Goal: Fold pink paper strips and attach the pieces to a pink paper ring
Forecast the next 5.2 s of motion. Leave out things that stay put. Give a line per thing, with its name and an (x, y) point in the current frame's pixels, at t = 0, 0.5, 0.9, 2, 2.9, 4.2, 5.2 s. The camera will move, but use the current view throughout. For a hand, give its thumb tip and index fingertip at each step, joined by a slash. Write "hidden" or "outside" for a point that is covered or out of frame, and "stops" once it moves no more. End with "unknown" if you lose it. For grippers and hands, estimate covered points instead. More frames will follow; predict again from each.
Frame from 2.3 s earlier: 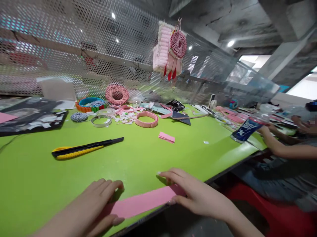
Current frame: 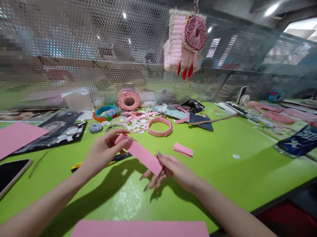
left hand: (133, 140)/(130, 135) (132, 138)/(129, 135) (132, 139)/(131, 135) (128, 146)/(127, 140) (126, 144)/(125, 138) (126, 145)/(119, 147) (118, 134)/(113, 141)
right hand: (155, 152)/(144, 165) (158, 151)/(144, 175) (151, 161)/(147, 174) (154, 160)/(153, 157) (159, 156)/(156, 160) (163, 157)/(165, 164) (161, 157)/(165, 170)

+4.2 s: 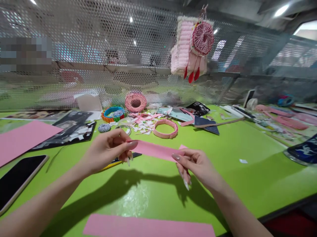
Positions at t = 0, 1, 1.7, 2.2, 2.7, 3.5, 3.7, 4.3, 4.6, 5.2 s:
pink paper strip: (153, 150) (148, 149) (146, 163) (156, 169) (155, 167) stops
left hand: (138, 144)/(130, 146) (130, 134)/(125, 140) (136, 163)/(148, 158) (150, 163)/(144, 170) (151, 162)/(144, 167) (153, 161)/(144, 167) (153, 161)/(145, 168) (156, 164)/(151, 166) (154, 161)/(148, 169) (154, 163)/(149, 171)
right hand: (172, 157)/(172, 164) (170, 157)/(174, 169) (166, 165)/(171, 175) (165, 171)/(162, 178) (165, 165)/(158, 179) (164, 160)/(159, 177) (163, 164)/(159, 175) (161, 162)/(154, 172) (160, 162)/(154, 171) (163, 168)/(158, 177)

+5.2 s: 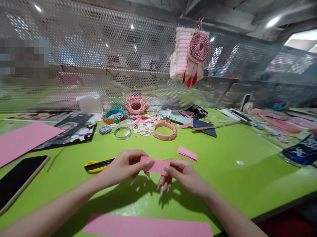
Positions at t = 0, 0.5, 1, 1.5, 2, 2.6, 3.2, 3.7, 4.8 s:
pink paper strip: (157, 166) (157, 166) (157, 165) (157, 166) (155, 164) (156, 165) (153, 165) (152, 167) (147, 165)
left hand: (154, 162)/(149, 170) (155, 162)/(149, 171) (156, 165)/(151, 170) (156, 162)/(148, 170) (153, 155)/(148, 166) (155, 157)/(155, 167) (153, 157)/(150, 166) (150, 157)/(148, 166) (145, 158)/(146, 164)
right hand: (162, 167)/(158, 176) (161, 168)/(158, 178) (162, 164)/(156, 174) (161, 162)/(160, 177) (161, 161)/(161, 176) (158, 164)/(154, 171) (156, 163)/(157, 176) (156, 163)/(154, 177) (147, 161)/(147, 173)

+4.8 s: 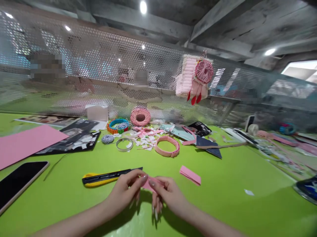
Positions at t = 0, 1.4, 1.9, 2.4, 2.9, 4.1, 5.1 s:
pink paper strip: (148, 184) (149, 179) (148, 180) (149, 179) (151, 180) (153, 179) (155, 179)
left hand: (147, 176)/(147, 182) (146, 170)/(146, 176) (146, 171)/(147, 175) (146, 172)/(147, 175) (149, 173)/(150, 177) (149, 173)/(154, 172) (151, 179)/(156, 172)
right hand: (150, 180)/(147, 193) (154, 176)/(154, 189) (153, 179)/(151, 187) (153, 179)/(149, 187) (155, 176)/(156, 189) (158, 174)/(155, 184) (157, 173)/(155, 182)

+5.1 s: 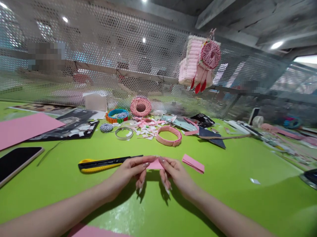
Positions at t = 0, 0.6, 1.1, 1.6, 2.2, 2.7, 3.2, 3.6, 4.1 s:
left hand: (151, 164)/(156, 159) (150, 161)/(156, 163) (151, 160)/(155, 160) (152, 170)/(152, 159) (149, 159)/(150, 158) (153, 162)/(152, 164) (147, 154)/(147, 157) (154, 168)/(149, 150) (151, 163)/(147, 156)
right hand: (158, 158)/(155, 169) (158, 160)/(150, 170) (160, 159)/(158, 176) (161, 157)/(158, 172) (154, 163)/(152, 161) (156, 162)/(152, 157) (153, 169)/(150, 161) (153, 172)/(151, 159) (160, 160)/(155, 157)

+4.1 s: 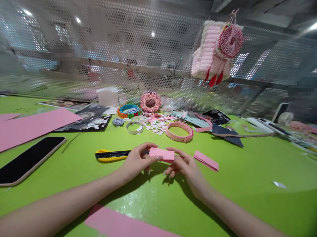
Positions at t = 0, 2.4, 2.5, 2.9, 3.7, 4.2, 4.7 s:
pink paper strip: (162, 155) (183, 153) (183, 153) (180, 154) (175, 161) (175, 161) (175, 164)
yellow and black utility knife: (117, 155) hidden (140, 164) (141, 164) (140, 163) (141, 160) (143, 161)
right hand: (171, 154)/(166, 151) (185, 151)/(186, 165) (184, 151)/(186, 166) (181, 152)/(184, 170) (170, 166)/(173, 181) stops

